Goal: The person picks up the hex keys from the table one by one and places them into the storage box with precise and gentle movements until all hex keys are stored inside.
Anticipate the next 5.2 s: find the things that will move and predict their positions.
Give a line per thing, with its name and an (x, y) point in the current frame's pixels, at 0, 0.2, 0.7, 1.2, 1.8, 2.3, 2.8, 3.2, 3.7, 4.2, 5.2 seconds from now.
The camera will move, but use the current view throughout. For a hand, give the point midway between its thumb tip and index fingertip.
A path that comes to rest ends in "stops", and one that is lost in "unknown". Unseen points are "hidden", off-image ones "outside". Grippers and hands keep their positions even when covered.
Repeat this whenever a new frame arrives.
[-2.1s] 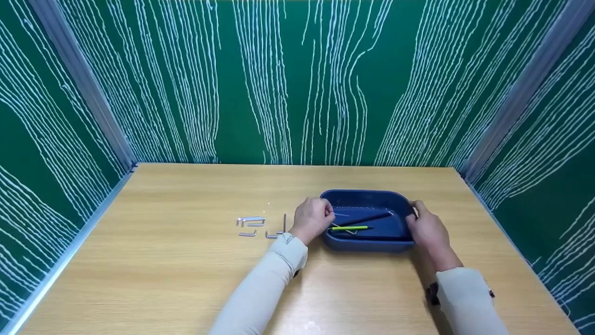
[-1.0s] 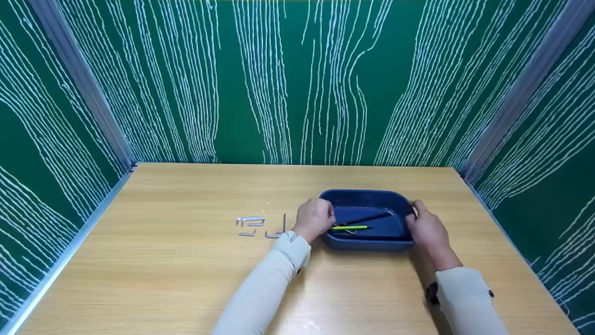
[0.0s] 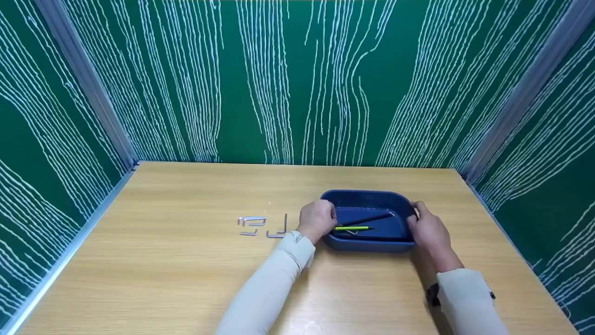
left hand: (345, 218) (343, 219) (342, 218) (342, 216) (342, 217) (343, 219) (347, 213) (334, 208) (307, 212) (277, 216) (265, 223)

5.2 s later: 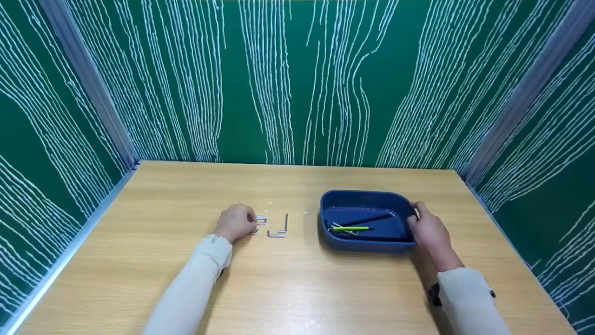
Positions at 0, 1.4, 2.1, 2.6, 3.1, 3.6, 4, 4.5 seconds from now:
short silver hex key: (260, 223) (260, 218) (269, 216) (277, 217) (290, 218) (308, 214) (320, 214) (330, 214)
left hand: (266, 222) (267, 219) (277, 215) (284, 216) (298, 216) (315, 214) (326, 214) (336, 213)

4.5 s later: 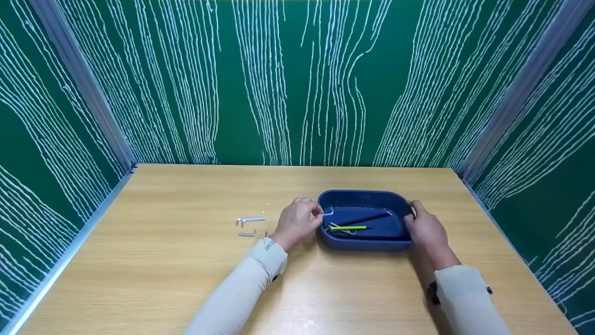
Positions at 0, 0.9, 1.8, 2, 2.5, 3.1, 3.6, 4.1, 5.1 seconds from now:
short silver hex key: (327, 214) (349, 211) (355, 224) (354, 223) (353, 228) (351, 232) (350, 233) (351, 232) hidden
left hand: (333, 213) (355, 210) (361, 222) (360, 222) (358, 225) stops

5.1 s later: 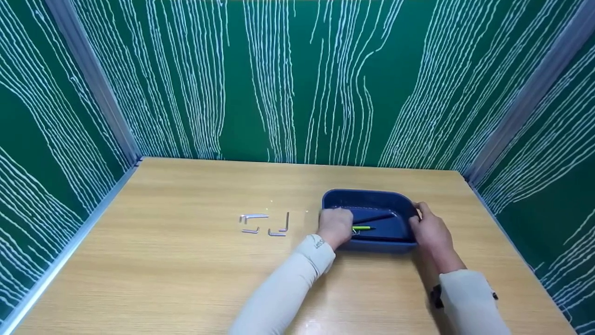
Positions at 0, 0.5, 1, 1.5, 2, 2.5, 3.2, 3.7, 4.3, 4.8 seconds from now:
left hand: (358, 225) (358, 226) (359, 227) (359, 226) (359, 226) (360, 228) (370, 224) (364, 218) (339, 213) (313, 211)

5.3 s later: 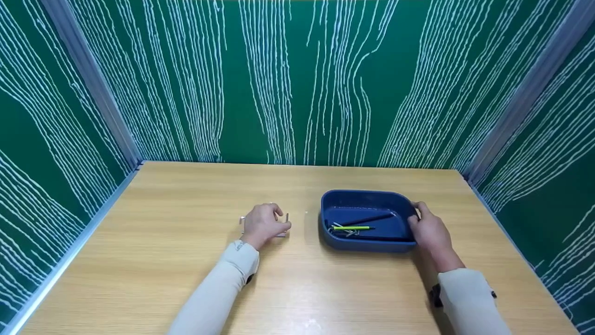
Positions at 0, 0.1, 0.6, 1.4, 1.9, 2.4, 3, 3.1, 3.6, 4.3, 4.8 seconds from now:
long metal hex key: (287, 221) (287, 221) (287, 221) (287, 223) (288, 222) (288, 221) (286, 221) (286, 221) (284, 218) (282, 213) (290, 208)

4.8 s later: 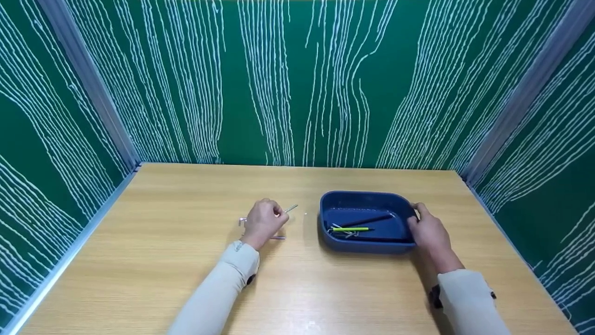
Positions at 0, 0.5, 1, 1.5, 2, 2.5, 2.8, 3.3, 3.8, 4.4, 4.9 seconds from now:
long metal hex key: (289, 209) (293, 201) (296, 199) (304, 197) (316, 198) (327, 201) (333, 203) (340, 209) (348, 216) (347, 220) (348, 227)
left hand: (294, 214) (298, 207) (302, 204) (308, 201) (317, 201) (327, 204) (332, 206) (340, 211) (350, 216) (350, 220) (349, 226)

